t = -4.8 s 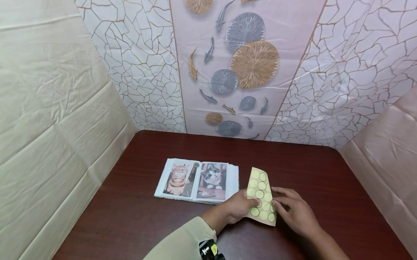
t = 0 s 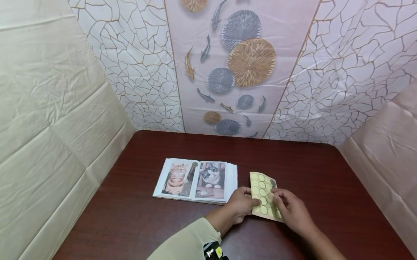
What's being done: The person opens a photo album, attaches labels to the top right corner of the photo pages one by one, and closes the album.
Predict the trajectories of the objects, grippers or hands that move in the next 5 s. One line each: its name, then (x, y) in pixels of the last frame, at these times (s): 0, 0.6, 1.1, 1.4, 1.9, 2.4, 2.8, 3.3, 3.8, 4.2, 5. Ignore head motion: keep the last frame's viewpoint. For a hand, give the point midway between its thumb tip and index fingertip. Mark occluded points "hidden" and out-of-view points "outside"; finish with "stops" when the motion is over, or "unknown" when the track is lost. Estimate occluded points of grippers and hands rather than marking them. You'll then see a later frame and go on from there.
small round sticker: (271, 196) (268, 196) (267, 195) (268, 195) (268, 191) (264, 185) (257, 178) (247, 173) (241, 170) (237, 168) (233, 166)
left hand: (262, 196) (257, 195) (254, 196) (245, 195) (233, 196) (232, 198) (232, 200) unknown
right hand: (277, 197) (273, 197) (273, 196) (274, 194) (274, 190) (269, 185) (263, 180) (253, 174) (246, 170) (243, 168) (238, 165)

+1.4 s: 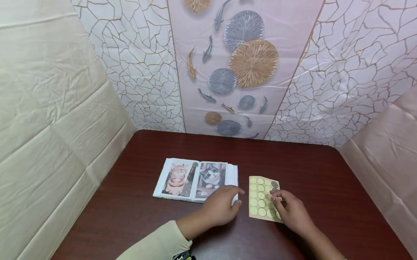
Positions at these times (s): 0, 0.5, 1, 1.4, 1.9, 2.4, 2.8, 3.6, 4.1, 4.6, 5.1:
small round sticker: (268, 196) (269, 192) (265, 187) (257, 179) (248, 174) (241, 170) (238, 168) (234, 166) (230, 165) (228, 165) (224, 165)
left hand: (246, 196) (234, 197) (233, 199) (233, 201) unknown
right hand: (275, 196) (275, 191) (270, 186) (264, 181) (253, 175) (247, 171) (244, 168) (239, 165) (235, 164) (232, 164) (229, 163)

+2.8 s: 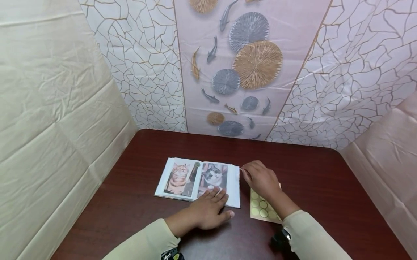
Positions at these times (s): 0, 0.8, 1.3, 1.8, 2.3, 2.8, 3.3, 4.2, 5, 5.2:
small round sticker: (240, 169) (236, 167) (233, 166) (230, 166) (227, 166) (225, 167) stops
right hand: (246, 169) (241, 166) (237, 165) (235, 164) (231, 164) (230, 164) (229, 163) (228, 167) (226, 171) (227, 172)

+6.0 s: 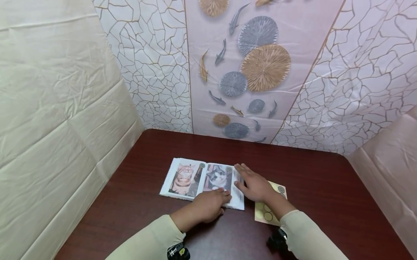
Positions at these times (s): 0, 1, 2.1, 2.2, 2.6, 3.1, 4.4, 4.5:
left hand: (231, 203) (227, 198) (226, 188) (226, 187) (225, 186) (223, 185) (212, 180) (210, 180)
right hand: (239, 173) (245, 179) (239, 195) stops

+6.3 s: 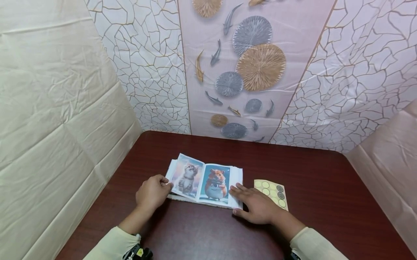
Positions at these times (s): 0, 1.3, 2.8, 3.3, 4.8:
left hand: (175, 182) (177, 186) (228, 195) (237, 198) (254, 206)
right hand: (235, 198) (235, 199) (260, 202) (268, 207) (273, 208)

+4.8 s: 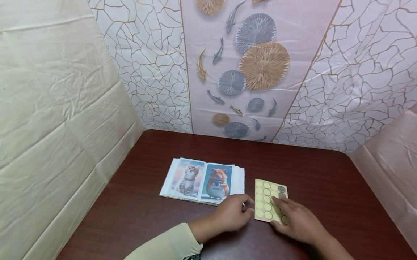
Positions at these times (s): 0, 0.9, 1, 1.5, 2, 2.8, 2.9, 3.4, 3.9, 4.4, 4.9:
left hand: (256, 206) (262, 199) (263, 199) (267, 199) (267, 200) (264, 199) (265, 199) (268, 199) stops
right hand: (275, 208) (277, 207) (277, 207) (278, 210) (276, 212) (282, 202) (285, 200) (286, 196) stops

